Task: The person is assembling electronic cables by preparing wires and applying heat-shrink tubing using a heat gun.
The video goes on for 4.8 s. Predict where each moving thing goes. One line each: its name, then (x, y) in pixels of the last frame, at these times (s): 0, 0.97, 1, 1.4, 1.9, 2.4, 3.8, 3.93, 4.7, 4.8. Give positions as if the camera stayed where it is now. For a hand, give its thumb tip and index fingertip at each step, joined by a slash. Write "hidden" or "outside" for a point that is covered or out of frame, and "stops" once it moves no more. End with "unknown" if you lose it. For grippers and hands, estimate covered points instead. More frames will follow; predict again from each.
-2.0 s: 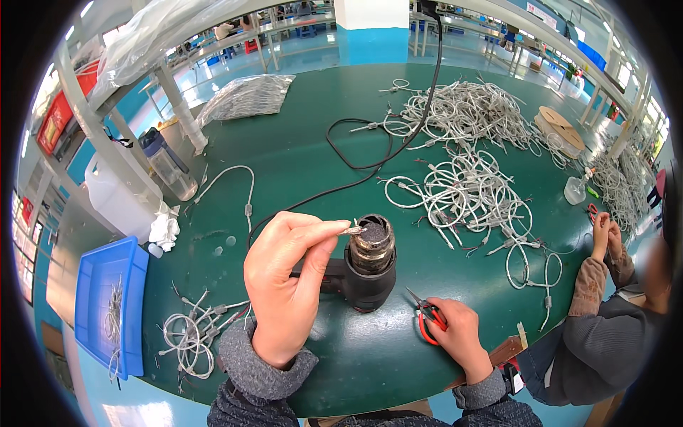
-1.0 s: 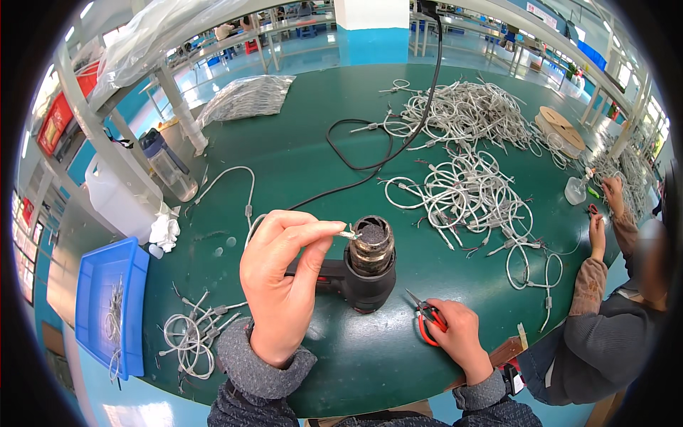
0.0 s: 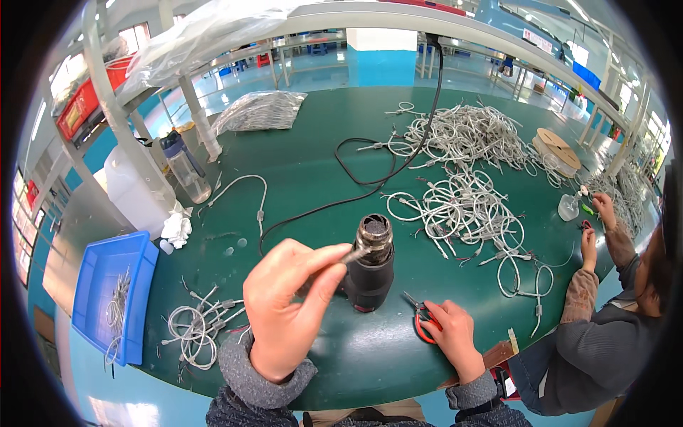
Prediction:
grey cable with inline connector: (350, 256) (382, 407) (383, 408) (387, 413) (387, 412) (389, 412) (375, 411) stops
left hand: (339, 269)/(342, 252) (371, 381)/(372, 367) (374, 382)/(376, 368) (371, 379)/(373, 372) (375, 382)/(370, 379) (370, 382)/(367, 381) (375, 388)/(370, 387) (373, 388)/(371, 389) (372, 383)/(371, 379) (371, 381)/(369, 378)
right hand: (427, 322)/(430, 305) (392, 380)/(396, 381) (390, 382)/(395, 383) (380, 389)/(390, 391) (380, 389)/(388, 387) (378, 389)/(386, 386) (382, 387)/(381, 387) stops

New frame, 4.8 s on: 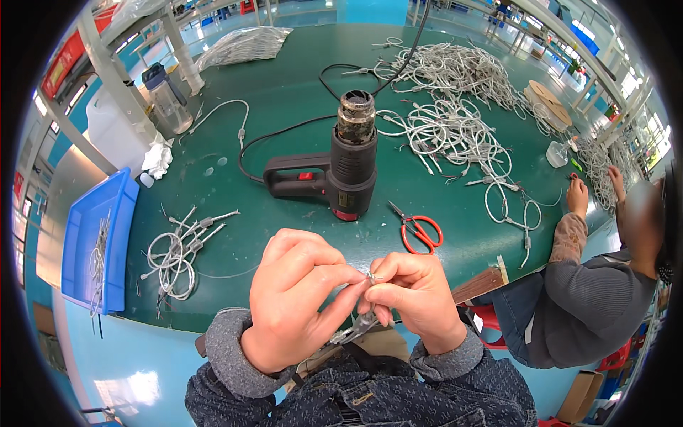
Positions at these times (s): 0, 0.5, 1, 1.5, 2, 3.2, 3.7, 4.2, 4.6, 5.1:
grey cable with inline connector: (361, 325) (370, 318) (374, 316) (301, 315) (253, 303) (218, 296) (237, 280) (267, 289) stops
left hand: (355, 285)/(354, 275) (354, 284)/(347, 278) (352, 283)/(357, 262) (250, 320)/(248, 310) (246, 278)/(247, 268) (299, 279)/(304, 270) (322, 255)/(319, 238) (299, 281)/(290, 257) (275, 302)/(268, 281) (220, 300)/(212, 283)
right hand: (366, 289)/(365, 292) (371, 271)/(368, 272) (369, 268)/(358, 284) (385, 258)/(366, 260) (351, 242)/(347, 236) (395, 262)/(396, 257) (383, 272)/(383, 267) (379, 278)/(377, 272) (375, 291)/(374, 284) (377, 289)/(377, 283)

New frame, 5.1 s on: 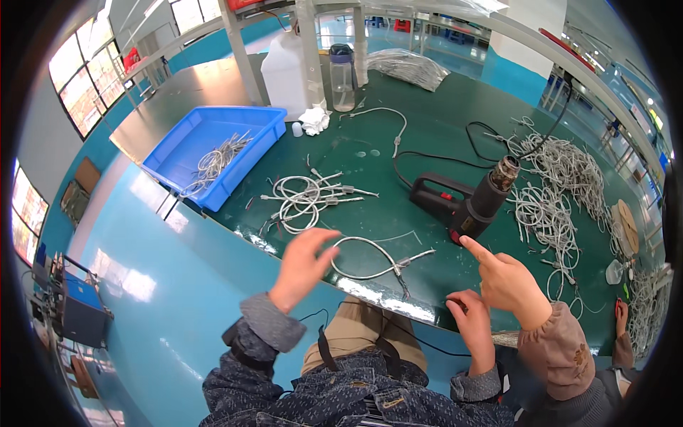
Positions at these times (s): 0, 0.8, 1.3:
small white plastic bottle: (297, 129) (305, 122) (312, 115)
left hand: (333, 250)/(335, 234) (290, 134)/(291, 135) (320, 129)/(318, 122)
right hand: (449, 304)/(450, 300) (467, 285)/(462, 275) (475, 274)/(453, 269)

